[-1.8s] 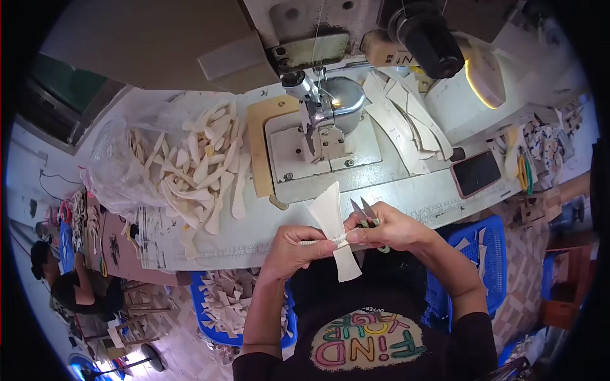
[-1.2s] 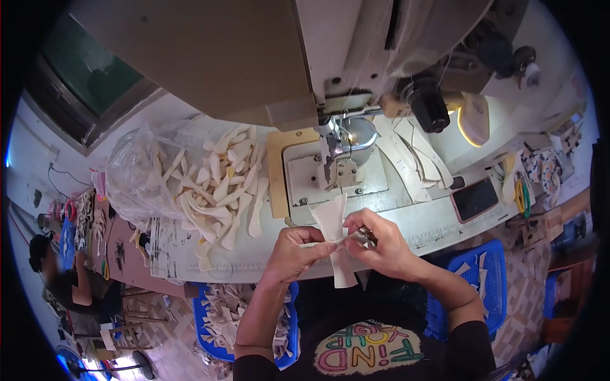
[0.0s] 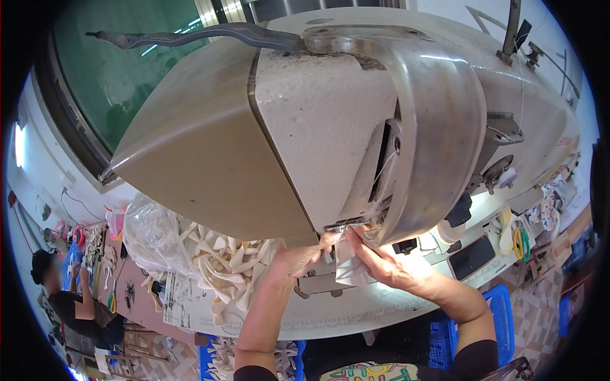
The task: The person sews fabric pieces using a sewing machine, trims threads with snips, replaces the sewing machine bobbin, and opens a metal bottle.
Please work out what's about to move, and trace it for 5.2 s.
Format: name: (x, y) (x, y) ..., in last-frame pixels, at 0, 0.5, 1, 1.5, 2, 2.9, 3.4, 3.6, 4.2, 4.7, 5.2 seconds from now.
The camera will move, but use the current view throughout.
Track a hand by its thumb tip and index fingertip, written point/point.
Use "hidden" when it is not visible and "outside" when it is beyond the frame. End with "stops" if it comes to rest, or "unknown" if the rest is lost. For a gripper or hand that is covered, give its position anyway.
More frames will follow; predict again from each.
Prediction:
cream bow-shaped fabric piece: (345, 251) (345, 252) (347, 264) (345, 263) (346, 253) (343, 250) (343, 248) (344, 248) (342, 247) (346, 249) (355, 249)
left hand: (334, 233)/(332, 238) (333, 234)/(331, 236) (329, 232)/(327, 233) (323, 232)/(324, 233) (320, 227)/(321, 228) (329, 232)/(328, 231) (328, 232)/(328, 231) (327, 233)/(326, 235) (326, 230)/(326, 233) (328, 228)/(328, 236) (331, 234)/(328, 245)
right hand: (367, 250)/(349, 236) (370, 253)/(357, 236) (369, 251)/(366, 244) (365, 258)/(360, 237) (373, 255)/(370, 239) (507, 217)/(514, 206) (569, 169)/(573, 158) (581, 123)/(576, 121) (578, 122)/(575, 116) (581, 127)/(578, 123) unknown

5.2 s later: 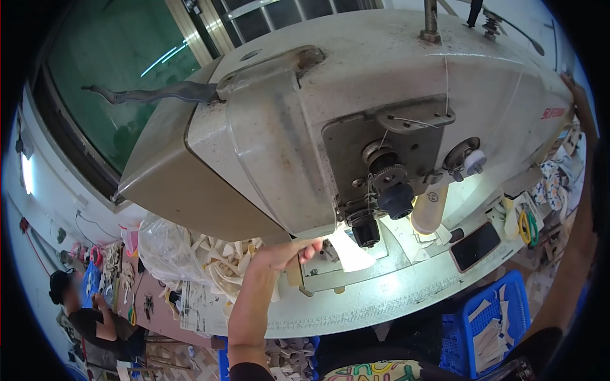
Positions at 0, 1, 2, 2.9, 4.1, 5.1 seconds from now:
cream bow-shaped fabric piece: (345, 246) (340, 245) (318, 240) (311, 239) (312, 240) (299, 293)
left hand: (320, 232)/(319, 243) (321, 249)/(327, 252) (332, 249)/(319, 240) (320, 243)/(320, 242) (327, 246)/(321, 241) (296, 305)/(295, 293)

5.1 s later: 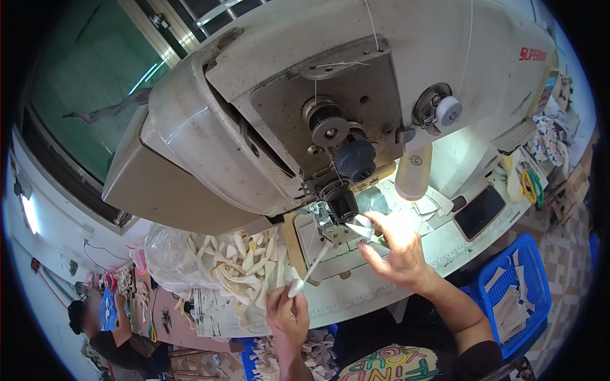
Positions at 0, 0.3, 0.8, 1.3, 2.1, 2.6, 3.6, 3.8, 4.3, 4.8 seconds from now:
cream bow-shaped fabric piece: (300, 283) (301, 269) (305, 251) (327, 245) stops
green-handled thread snips: (366, 232) (328, 235) (367, 209) (344, 207) hidden hidden (372, 249) (389, 256) (404, 260) (413, 256)
small metal bobbin case: hidden hidden (332, 206) (332, 206) hidden hidden (349, 250) (362, 251) (378, 254) (359, 250)
left hand: (300, 296)/(297, 283) (304, 286)/(295, 272) (316, 271)/(302, 258) (349, 255)/(340, 245) (353, 242)/(346, 233) (352, 242)/(345, 233) (341, 257)/(346, 243) (354, 255)/(359, 240) (376, 259)/(375, 248) (360, 254)/(355, 246)
right hand: (368, 242)/(370, 217) (349, 229)/(340, 215) (370, 214)/(356, 195) (362, 212)/(351, 195) (377, 204)/(360, 188) (370, 218)/(370, 204) (374, 265)/(357, 233) (370, 271)/(373, 240) (383, 265)/(386, 250) (396, 265)/(397, 249)

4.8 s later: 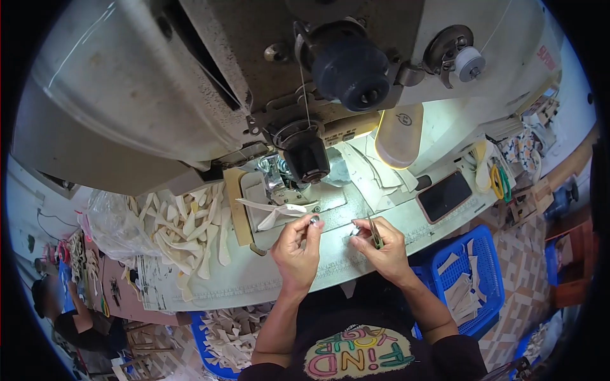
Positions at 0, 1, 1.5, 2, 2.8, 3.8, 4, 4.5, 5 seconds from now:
green-handled thread snips: (375, 233) (377, 233) (364, 234) (337, 238) (399, 233) (358, 246) (359, 249) (357, 253) (350, 246)
small metal bobbin case: (314, 220) (333, 242) (301, 230) (268, 248) (256, 271) (331, 257) (334, 257) (331, 264) (326, 262)
small metal bobbin: (355, 231) (335, 236) (326, 238) (327, 239) (392, 213) (337, 255) (336, 256) hidden hidden
left hand: (315, 225)/(309, 216) (347, 236)/(344, 235) (315, 224)/(313, 224) (282, 241)/(281, 241) (267, 263)/(265, 264) (321, 245)/(329, 234) (320, 246)/(332, 236) (319, 249)/(335, 259) (320, 258)/(325, 250)
right hand: (354, 242)/(357, 223) (367, 224)/(358, 231) (346, 239)/(347, 226) (329, 246)/(332, 233) (400, 213)/(392, 215) (337, 263)/(335, 248) (335, 267)/(336, 252) (332, 273)/(338, 259) (345, 252)/(342, 244)

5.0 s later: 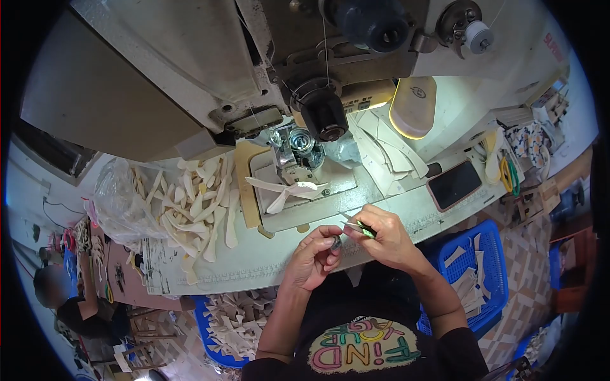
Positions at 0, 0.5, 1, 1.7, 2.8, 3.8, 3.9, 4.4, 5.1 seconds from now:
cream bow-shaped fabric piece: (287, 190) (287, 190) (287, 190) (287, 190) (288, 203) (294, 255) (304, 251) (323, 238) (321, 238)
green-handled thread snips: (360, 228) (338, 267) (357, 245) (360, 234) hidden hidden hidden hidden hidden
small metal bobbin case: (335, 243) (327, 231) (338, 250) (338, 257) hidden hidden hidden hidden hidden
left hand: (330, 239)/(335, 232) (317, 227)/(317, 226) (336, 244)/(340, 242) (338, 224)/(338, 222) (289, 208)/(284, 202) (289, 257)/(286, 240) (298, 254)/(298, 238) (320, 240)/(327, 226) (316, 240)/(321, 227)
right hand: (356, 234)/(352, 225) (343, 259)/(341, 254) (361, 239)/(358, 232) (342, 259)/(335, 246) (292, 133)/(302, 129) (323, 157)/(302, 140) (334, 156)/(312, 147) unknown

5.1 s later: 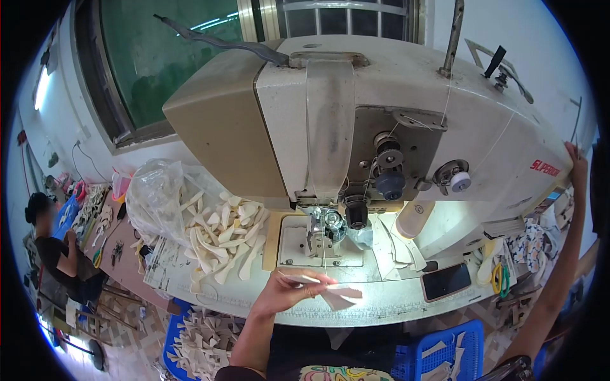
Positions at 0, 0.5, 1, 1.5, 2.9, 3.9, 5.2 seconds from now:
cream bow-shaped fabric piece: (327, 289) (330, 334) (371, 348) (292, 277) (275, 299) (287, 315) (288, 312)
green-handled thread snips: hidden hidden (347, 239) (330, 292) (374, 268) (309, 321) (314, 329)
left hand: (322, 290)/(329, 282) (327, 337)/(337, 330) (360, 347)/(380, 339) (289, 273)/(297, 264) (267, 293)/(276, 287) (283, 313)/(284, 312) (288, 330)/(290, 329)
right hand: (572, 145)/(572, 146) (568, 186)/(569, 182) (334, 248)/(343, 229) (319, 288)/(315, 285) (363, 262)/(367, 246) (308, 329)/(312, 316) (313, 335)/(315, 322)

